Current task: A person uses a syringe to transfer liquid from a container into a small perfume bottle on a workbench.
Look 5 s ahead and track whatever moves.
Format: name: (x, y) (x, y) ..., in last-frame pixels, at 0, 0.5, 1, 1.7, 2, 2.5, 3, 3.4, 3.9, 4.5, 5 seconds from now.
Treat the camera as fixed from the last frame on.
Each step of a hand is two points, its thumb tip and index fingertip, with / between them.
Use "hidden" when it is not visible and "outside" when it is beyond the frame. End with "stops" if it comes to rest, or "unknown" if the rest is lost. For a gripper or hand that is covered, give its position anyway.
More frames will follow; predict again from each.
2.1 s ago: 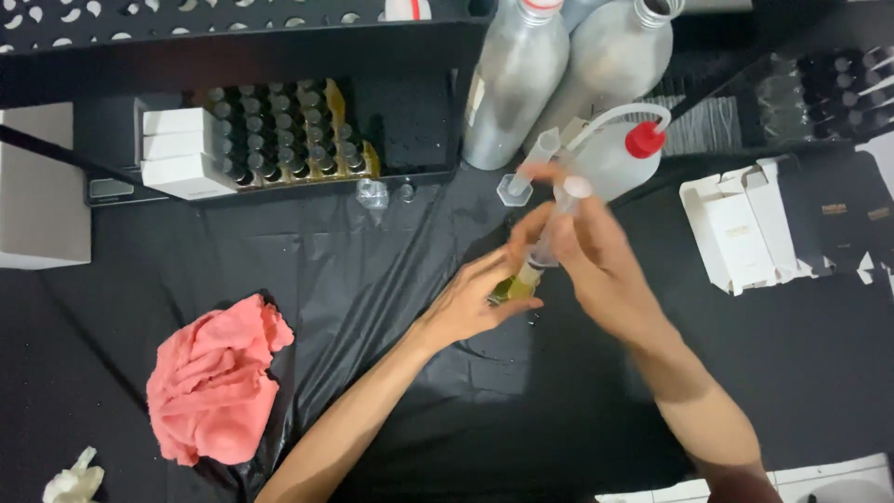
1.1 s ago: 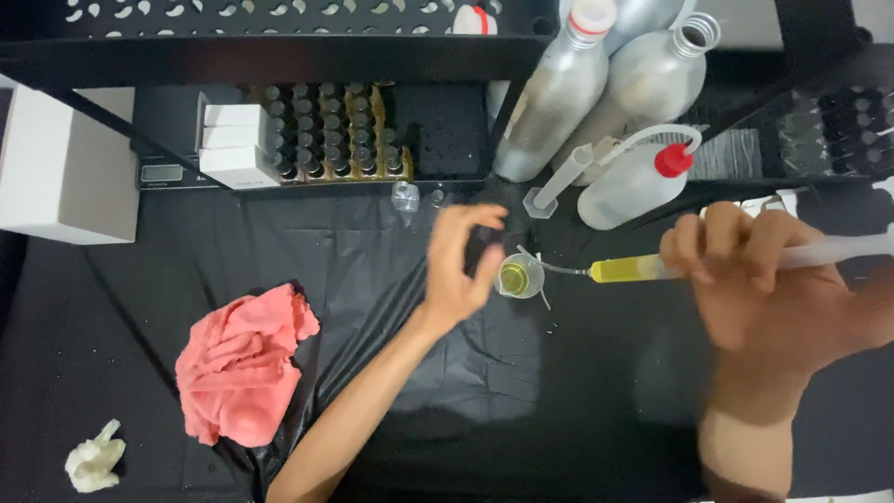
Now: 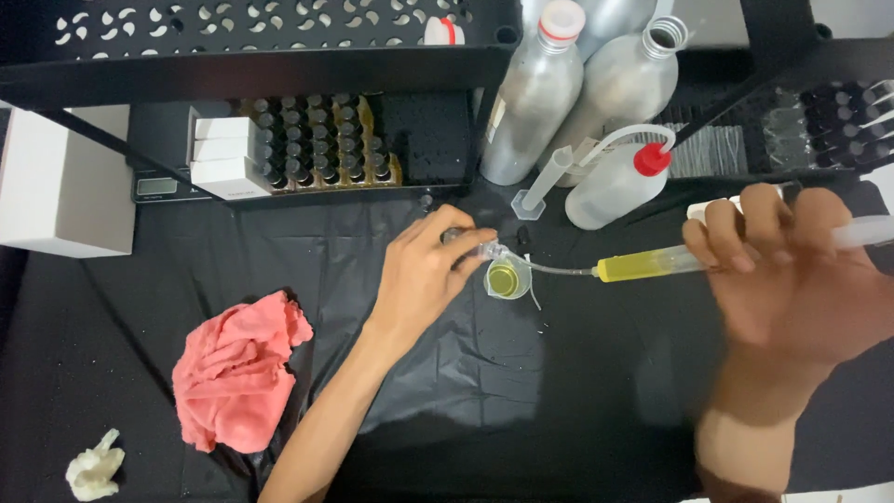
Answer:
clear plastic syringe with tube: (719, 253) (696, 253) (671, 251) (664, 254) (676, 252) (699, 238) (610, 247) (547, 261) (559, 278) (551, 296) (550, 282)
small glass perfume bottle: (472, 245) (514, 275) (513, 272) (518, 276) (508, 269) (466, 233) (462, 257) stops
small clear plastic beaker: (506, 278) (506, 278) (506, 278) (506, 278) (506, 278) (506, 278) (506, 278) (506, 278) (517, 293) (524, 308) (521, 300)
left hand: (484, 254)/(490, 234) (526, 279)/(532, 260) (531, 277)/(530, 255) (539, 283)/(536, 262) (529, 277)/(528, 255) (480, 242)/(476, 225) (476, 280)/(490, 221) (489, 310)/(517, 245) (514, 318)/(543, 262) (558, 334)/(564, 288) (550, 310)/(545, 296)
right hand: outside/(817, 272) (890, 209)/(794, 182) (820, 199)/(814, 149) (747, 211)/(866, 159) (756, 213)/(884, 155) (810, 214)/(885, 161) (635, 230)/(739, 172) (547, 247)/(564, 166) (547, 252)/(547, 194) (534, 278)/(522, 240) (537, 249)/(545, 223)

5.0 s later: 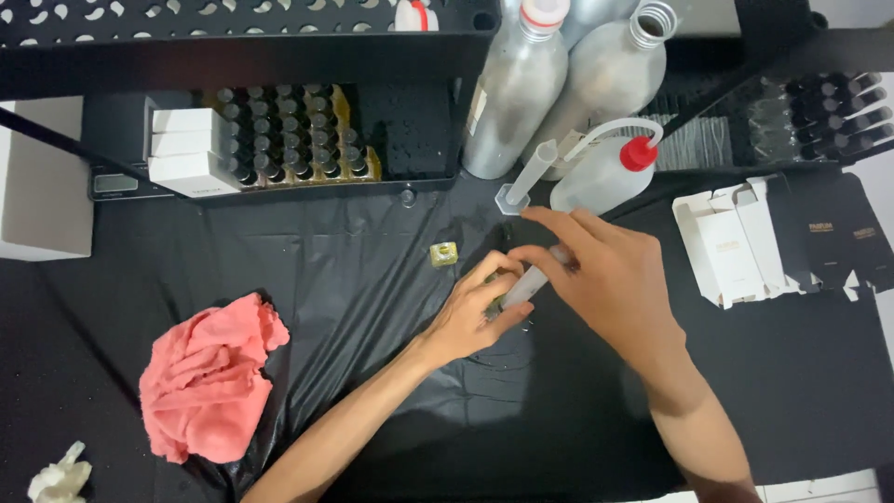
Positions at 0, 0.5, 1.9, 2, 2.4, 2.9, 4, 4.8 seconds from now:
clear plastic syringe with tube: (531, 281) (542, 280) (535, 274) (528, 273) (539, 274) (558, 274) (571, 279) (575, 284)
left hand: (532, 308)/(527, 292) (533, 310)/(530, 294) (534, 323)/(520, 286) (529, 319)/(515, 283) (524, 303)/(516, 276) (524, 306)/(518, 282) (525, 313)/(520, 291) (526, 314)/(522, 291)
right hand: (518, 246)/(526, 219) (542, 242)/(544, 215) (538, 269)/(536, 246) (540, 263)/(542, 239) (545, 273)/(563, 260) (563, 259)/(591, 261) (618, 247)/(642, 220) (639, 250)/(659, 223)

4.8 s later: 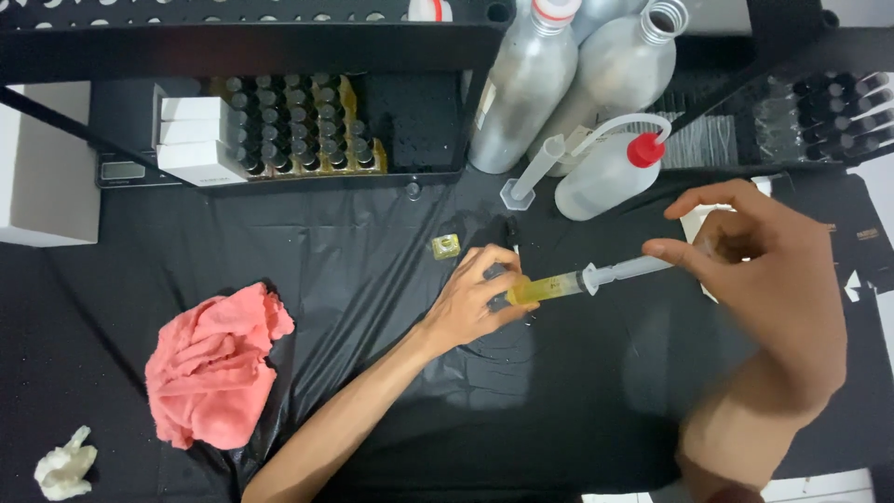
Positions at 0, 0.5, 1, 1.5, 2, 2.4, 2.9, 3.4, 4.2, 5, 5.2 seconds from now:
clear plastic syringe with tube: (585, 279) (551, 263) (589, 259) (712, 243) (653, 227) (588, 215) (596, 213) (632, 188) (634, 181) (624, 175) (625, 173)
small glass perfume bottle: (446, 247) (446, 247) (446, 247) (446, 247) (446, 247) (448, 242) (453, 236) (459, 225) (469, 232) stops
small clear plastic beaker: (501, 291) (495, 282) (501, 288) (504, 275) (496, 271) stops
left hand: (533, 310)/(530, 286) (525, 303)/(516, 268) (534, 319)/(524, 259) (538, 308)/(524, 248) (447, 260)/(452, 206) (456, 252)/(450, 205) (461, 246)/(462, 222) (469, 237)/(475, 214) (478, 247)/(485, 217) stops
right hand: (650, 247)/(670, 221) (593, 253)/(561, 243) (643, 238)/(606, 226) (837, 209)/(795, 174) (748, 205)/(820, 122) (661, 193)/(706, 140) (635, 205)/(729, 119) (621, 192)/(812, 101) (615, 185)/(780, 100) (615, 167)/(776, 91) (616, 165)/(782, 87)

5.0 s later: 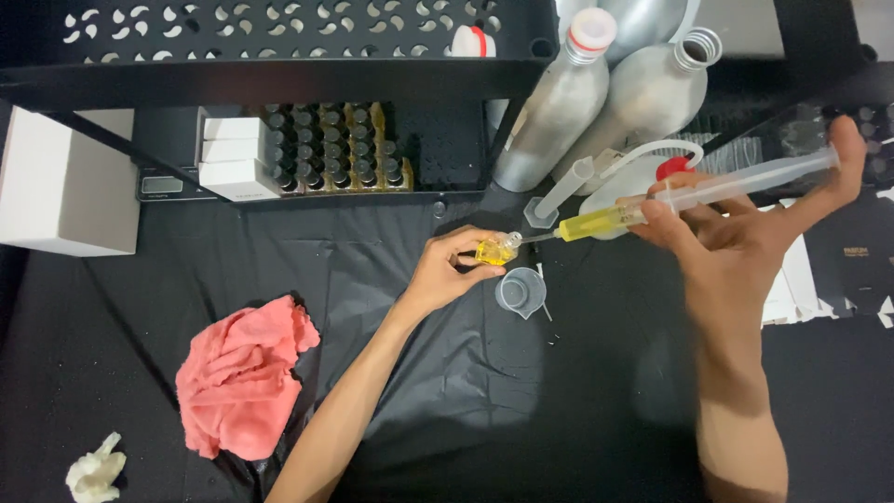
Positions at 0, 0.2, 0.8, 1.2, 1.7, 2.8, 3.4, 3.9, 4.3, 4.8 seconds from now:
clear plastic syringe with tube: (659, 205) (659, 203) (660, 205) (671, 210) (669, 218) (632, 217) (672, 224) (609, 294) (599, 296) (605, 314)
left hand: (504, 273)/(507, 236) (505, 273)/(506, 238) (505, 271)/(506, 236) (506, 271)/(507, 236) (508, 277)/(508, 241) (506, 274)/(505, 241) (506, 269)/(502, 242) (507, 268)/(508, 249) (500, 270)/(493, 249) (487, 251)/(495, 224)
right hand: (648, 195)/(819, 131) (649, 193)/(825, 127) (643, 200)/(799, 121) (659, 201)/(804, 123) (672, 199)/(780, 133) (675, 199)/(711, 162) (728, 203)/(769, 189) (607, 294)/(587, 246) (585, 285)/(567, 257) (591, 282)/(579, 255)

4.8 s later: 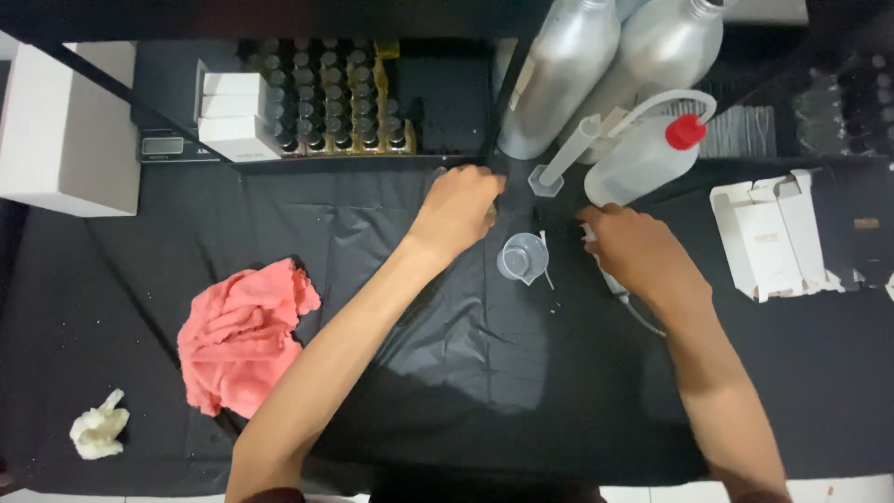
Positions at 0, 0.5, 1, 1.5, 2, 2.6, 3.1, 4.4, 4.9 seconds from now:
clear plastic syringe with tube: (605, 265) (594, 276) (594, 276) (594, 276) (594, 276) (594, 276) (594, 276) hidden outside
small clear plastic beaker: (522, 257) (519, 259) (597, 236) (596, 237) (590, 237) (591, 240) (560, 261) stops
pink cloth: (243, 335) (243, 335) (241, 330) (332, 366) (401, 341) (415, 286) (425, 281) stops
black spray pump with white dip tube: (542, 236) (564, 220) (585, 205) stops
left hand: (487, 215)/(496, 188) (499, 227)/(509, 162) (299, 300)/(252, 252) (358, 321)/(366, 305) (437, 317)/(440, 280) (457, 258)/(448, 214) (473, 253)/(453, 210) outside outside
right hand: (591, 245)/(581, 218) (516, 293)/(504, 232) (592, 258)/(599, 208) (588, 254)/(598, 206) (583, 254)/(598, 205) (583, 256)/(599, 207) (553, 283)/(576, 222) outside outside

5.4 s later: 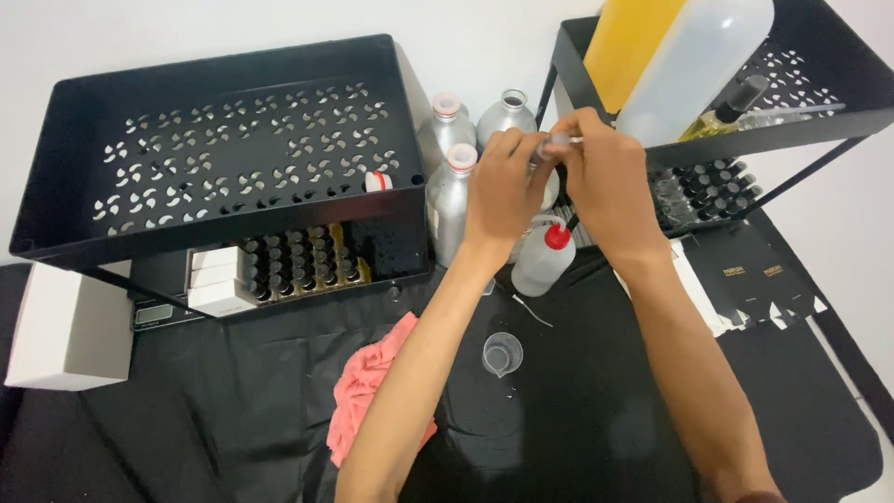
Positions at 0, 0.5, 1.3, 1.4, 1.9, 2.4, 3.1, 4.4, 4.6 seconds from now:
clear plastic syringe with tube: (556, 144) (557, 144) (669, 214) (628, 241) (501, 266) (484, 257) (493, 255) (481, 259) (479, 259)
left hand: (553, 159)/(546, 143) (555, 161)/(548, 122) (434, 400)/(412, 351) (436, 401)/(413, 351) (449, 321)/(432, 286) (444, 319)/(443, 294) stops
right hand: (556, 144)/(558, 135) (565, 131)/(571, 130) (742, 203)/(699, 183) (708, 223)/(658, 210) (549, 239)/(552, 242) (519, 239)/(530, 238) (507, 243)/(527, 205) (508, 246)/(523, 199) (509, 245)/(521, 200)

